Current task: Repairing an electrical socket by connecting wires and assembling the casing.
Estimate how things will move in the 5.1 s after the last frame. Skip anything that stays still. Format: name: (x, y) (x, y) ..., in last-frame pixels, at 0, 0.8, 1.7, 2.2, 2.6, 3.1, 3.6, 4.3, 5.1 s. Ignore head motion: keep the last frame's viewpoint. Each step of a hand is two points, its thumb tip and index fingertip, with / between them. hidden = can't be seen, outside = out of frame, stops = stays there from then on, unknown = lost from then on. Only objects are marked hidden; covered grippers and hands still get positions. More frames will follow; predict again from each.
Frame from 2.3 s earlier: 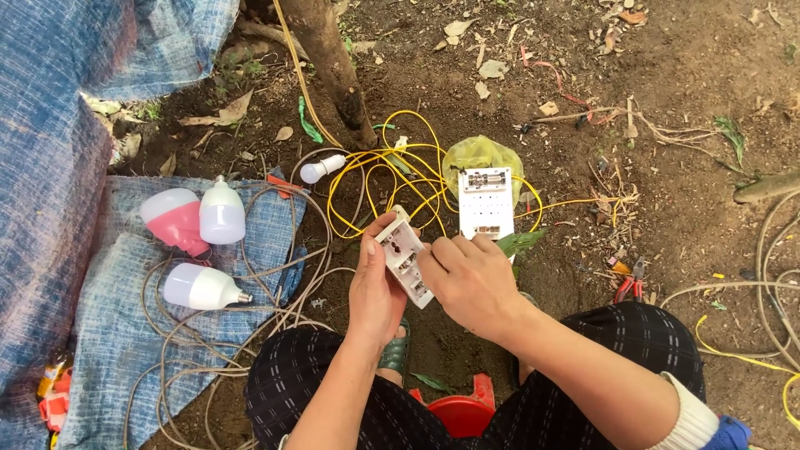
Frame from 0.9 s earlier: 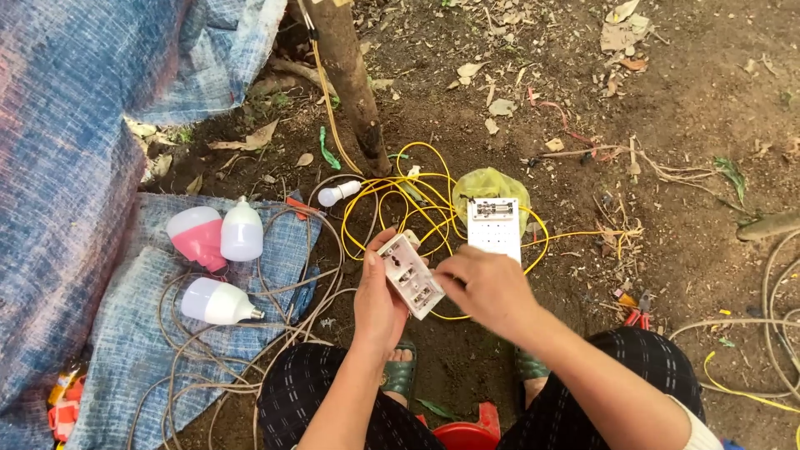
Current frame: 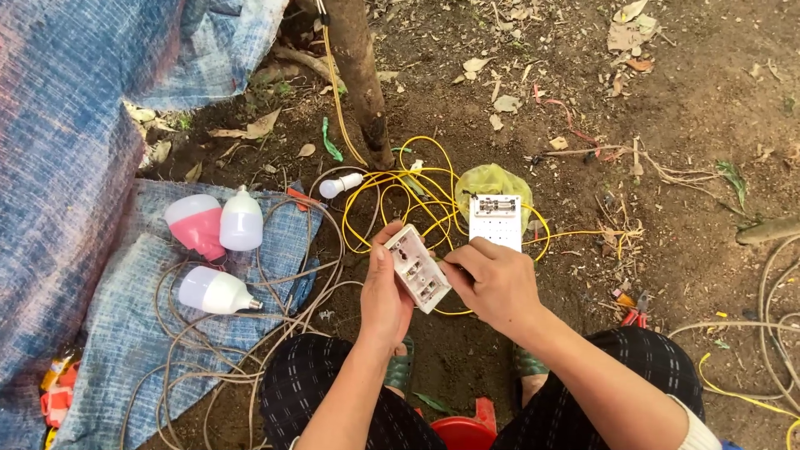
white socket cover: (418, 269) (427, 271) (428, 282) (419, 273) (424, 277) (422, 277) (418, 265) (408, 268) (418, 270)
thin twig with green leaves: (439, 260) (536, 279) (435, 277) (426, 298) (480, 338) (451, 271) (511, 284) (517, 291) (523, 270)
left hand: (376, 251)/(400, 231) (404, 251)/(420, 230) (395, 257)/(427, 235) (383, 248)/(414, 225) (384, 247)/(418, 228) (380, 246)/(416, 227) (383, 255)/(414, 229) (367, 248)/(401, 223) (383, 261)/(414, 231)
right hand: (449, 259)/(451, 265) (457, 272)/(457, 280) (446, 272)/(442, 272) (438, 292)/(427, 293) (470, 262)/(450, 257) (465, 265)/(446, 262) (424, 284)/(421, 282) (431, 292)/(432, 297) (439, 282)/(429, 276)

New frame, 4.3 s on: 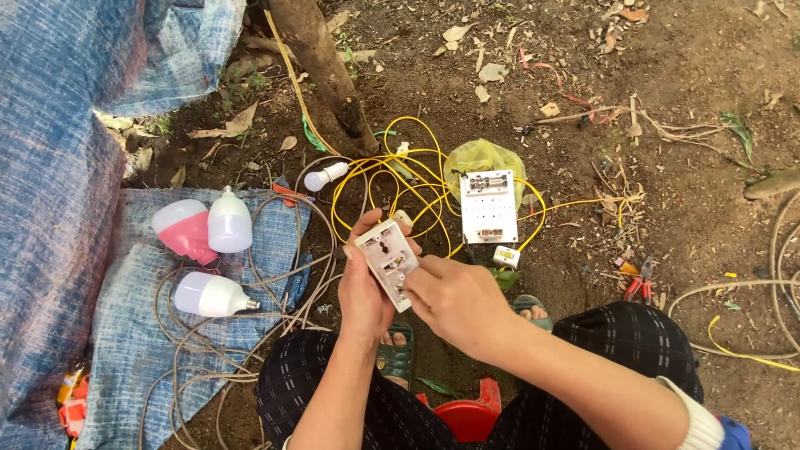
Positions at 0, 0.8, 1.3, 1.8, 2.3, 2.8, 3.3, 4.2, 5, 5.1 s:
thin twig with green leaves: (501, 278) (504, 256) (405, 269) (497, 253) (410, 268) (490, 250) (403, 269) (425, 275) (396, 282) (502, 254)
left hand: (343, 246)/(378, 216) (357, 260)/(390, 223) (351, 263)/(382, 224) (355, 263)/(377, 226) (354, 256)/(375, 221) (368, 258)/(385, 226) (352, 253)/(377, 223) (362, 257)/(389, 228) (348, 252)/(383, 224) (345, 252)/(379, 224)
right hand: (412, 286)/(414, 291) (417, 276)/(407, 270) (416, 266)/(415, 263) (404, 272)/(413, 273) (419, 262)/(423, 270) (409, 270)/(413, 272) (413, 266)/(416, 273) (415, 270)/(413, 274) (403, 282)/(405, 288) (412, 272)/(413, 281)

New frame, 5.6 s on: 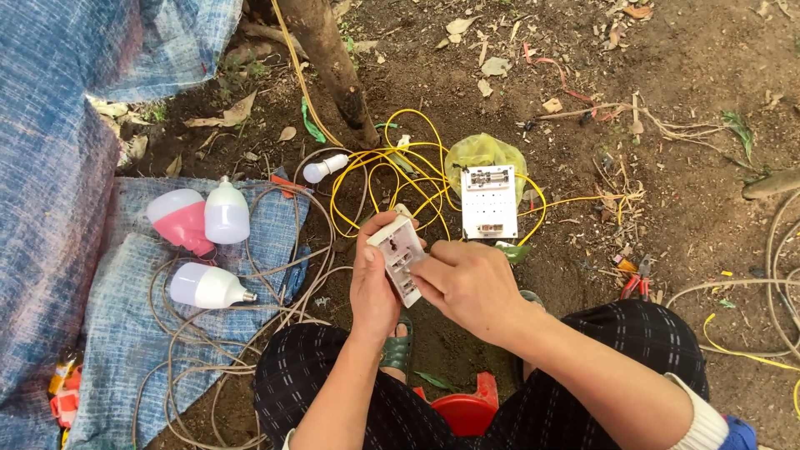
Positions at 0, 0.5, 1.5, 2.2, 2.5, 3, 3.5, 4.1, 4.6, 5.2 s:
white socket cover: (400, 259) (398, 258) (404, 263) (401, 264) (396, 265) (395, 266) (399, 262) (382, 256) stops
thin twig with green leaves: (510, 252) (497, 251) (493, 241) (492, 253) (487, 251) (490, 258) (498, 267) (406, 281) (401, 284) (405, 288)
left hand: (364, 249)/(392, 220) (361, 247)/(387, 219) (379, 237)/(402, 216) (363, 241)/(401, 219) (355, 244)/(397, 220) (354, 246)/(396, 220) (359, 254)/(394, 222) (336, 255)/(366, 218) stops
right hand: (415, 270)/(421, 277) (409, 277)/(419, 283) (414, 274)/(425, 287) (413, 282)/(423, 296) (404, 283)/(419, 297) (411, 294)/(418, 307) (407, 293)/(421, 300) (416, 275)/(415, 283) (414, 281)/(409, 283) (416, 284)/(417, 288)

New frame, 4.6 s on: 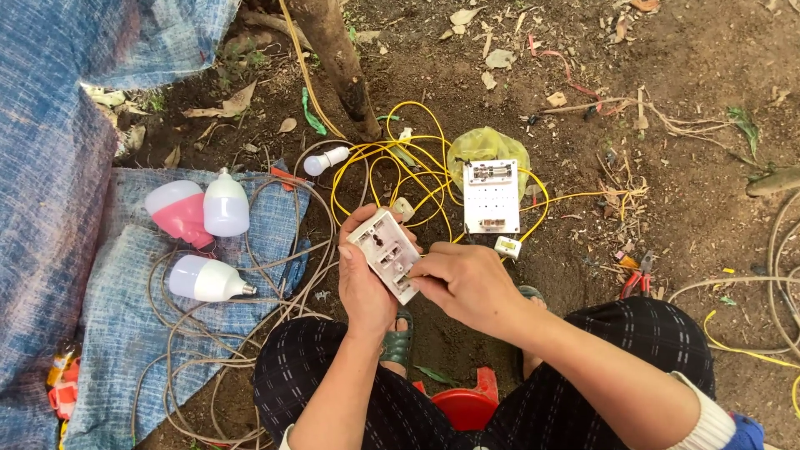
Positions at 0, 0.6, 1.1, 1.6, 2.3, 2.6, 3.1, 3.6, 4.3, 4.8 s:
thin twig with green leaves: (405, 279) (408, 282) (404, 294) (494, 257) (402, 283) (398, 288) (402, 282) (405, 283) (490, 253) (399, 285)
left hand: (340, 248)/(373, 214) (339, 249)/(373, 213) (330, 255)/(363, 216) (334, 259)/(363, 218) (322, 250)/(358, 213) (325, 251)/(360, 215) (324, 249)/(361, 214) (325, 250)/(360, 213) (333, 257)/(365, 217) (339, 287)/(360, 233)
right hand: (418, 276)/(413, 277) (419, 279)/(420, 283) (415, 291)/(413, 294) (414, 278)/(422, 286) (412, 279)/(412, 285) (409, 285)/(404, 291) (412, 282)/(408, 287) (414, 280)/(412, 284) (406, 289)/(417, 293) (406, 287)/(400, 283)

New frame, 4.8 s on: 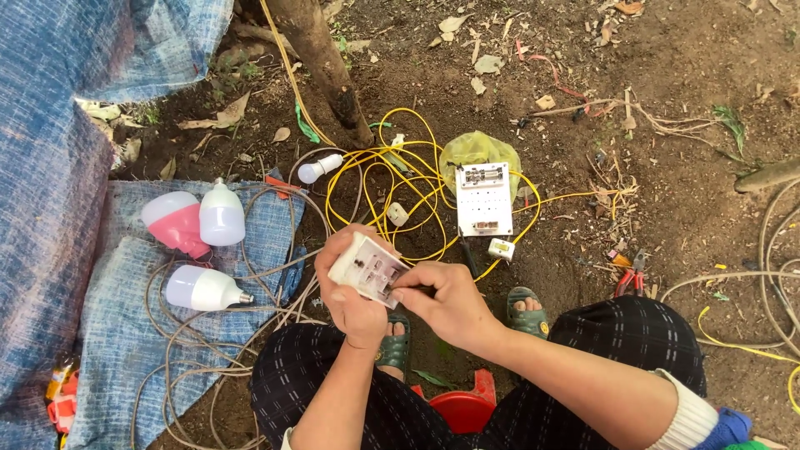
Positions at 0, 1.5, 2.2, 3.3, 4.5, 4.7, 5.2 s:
white socket cover: (369, 269) (361, 267) (370, 268) (367, 269) (367, 283) (366, 281) (364, 288)
thin twig with green leaves: (391, 289) (389, 291) (489, 263) (474, 272) (488, 276) (489, 269) (481, 273)
left hand: (331, 292)/(350, 238) (308, 280)/(337, 233) (325, 288)/(355, 240) (323, 295)/(346, 247) (309, 318)/(342, 265) (304, 310)/(346, 265) (329, 324)/(338, 270)
right hand: (399, 290)/(393, 287) (401, 287)/(392, 289) (404, 285)/(395, 285) (385, 294)/(393, 300) (394, 293)/(407, 297) (398, 287)/(406, 290) (392, 297)/(409, 304)

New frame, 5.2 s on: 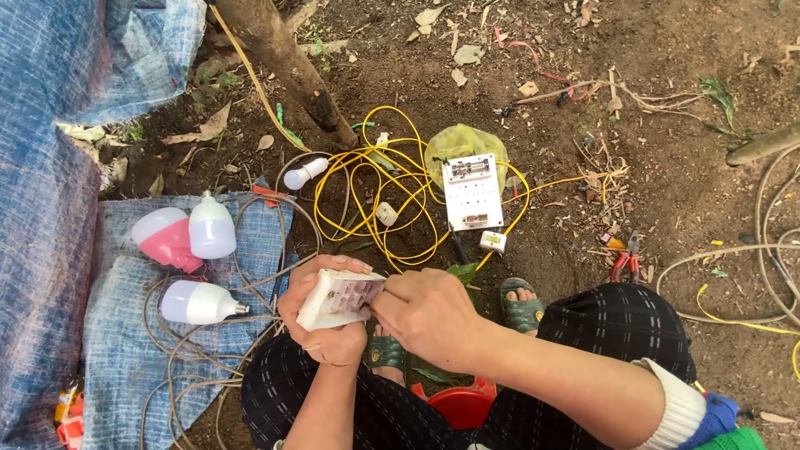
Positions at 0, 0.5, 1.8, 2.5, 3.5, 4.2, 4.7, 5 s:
white socket cover: (340, 299) (342, 300) (320, 343) (306, 294) (368, 281) stops
thin twig with green leaves: (462, 273) (460, 268) (394, 339) (374, 360) (381, 280) (376, 284) (379, 282) (483, 248)
left hand: (305, 338)/(313, 283) (305, 338)/(315, 284) (265, 411)/(280, 329) (248, 306)/(282, 257) (324, 261)/(356, 236) (326, 267)/(363, 236) (327, 278)/(364, 240) (336, 275)/(370, 238)
right hand: (375, 303)/(393, 309) (380, 307)/(381, 313) (401, 333)/(405, 334) (373, 360)/(384, 358) (387, 277)/(386, 276) (387, 278)/(388, 280) (390, 278)/(386, 280) (386, 275)/(379, 277)

